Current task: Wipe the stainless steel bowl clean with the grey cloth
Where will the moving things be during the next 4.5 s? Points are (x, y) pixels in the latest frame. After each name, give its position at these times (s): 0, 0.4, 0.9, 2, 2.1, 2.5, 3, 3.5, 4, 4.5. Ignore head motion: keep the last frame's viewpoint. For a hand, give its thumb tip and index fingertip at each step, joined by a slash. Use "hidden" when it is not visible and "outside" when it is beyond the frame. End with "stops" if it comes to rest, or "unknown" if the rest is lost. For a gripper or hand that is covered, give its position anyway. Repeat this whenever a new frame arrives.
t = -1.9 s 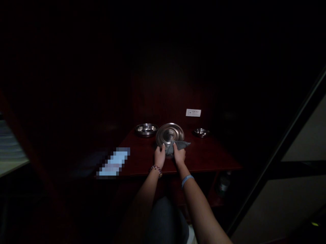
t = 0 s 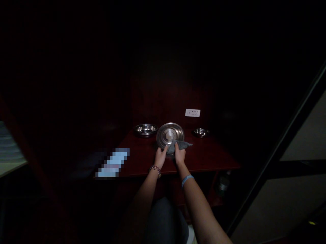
left hand: (167, 146)/(167, 145) (160, 143)/(163, 143) (167, 145)/(163, 141) unknown

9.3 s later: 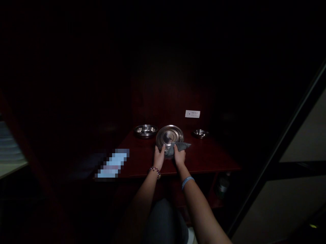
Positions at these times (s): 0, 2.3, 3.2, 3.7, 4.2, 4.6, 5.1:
left hand: (164, 145)/(162, 142) (167, 147)/(166, 146) (164, 147)/(166, 148) (165, 145)/(165, 144) (167, 148)/(165, 143) (162, 145)/(160, 141) (166, 146)/(164, 143)

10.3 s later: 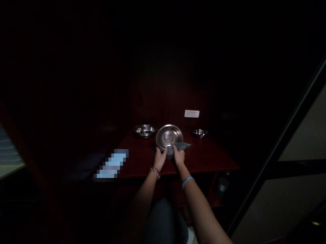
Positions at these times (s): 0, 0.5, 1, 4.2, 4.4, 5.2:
left hand: (167, 149)/(163, 143) (167, 149)/(162, 143) (166, 149)/(162, 143) (168, 148)/(169, 153) (167, 148)/(168, 151) (160, 145)/(164, 147)

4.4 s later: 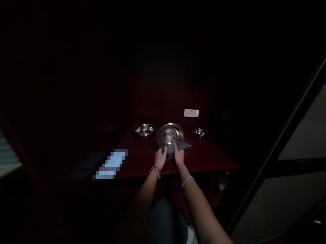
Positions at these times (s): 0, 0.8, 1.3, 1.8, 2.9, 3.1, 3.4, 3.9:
left hand: (167, 147)/(168, 151) (159, 144)/(163, 147) (167, 148)/(166, 149) (167, 147)/(168, 150) (163, 145)/(162, 144) (165, 147)/(163, 143) (164, 147)/(163, 144) (162, 148)/(161, 144)

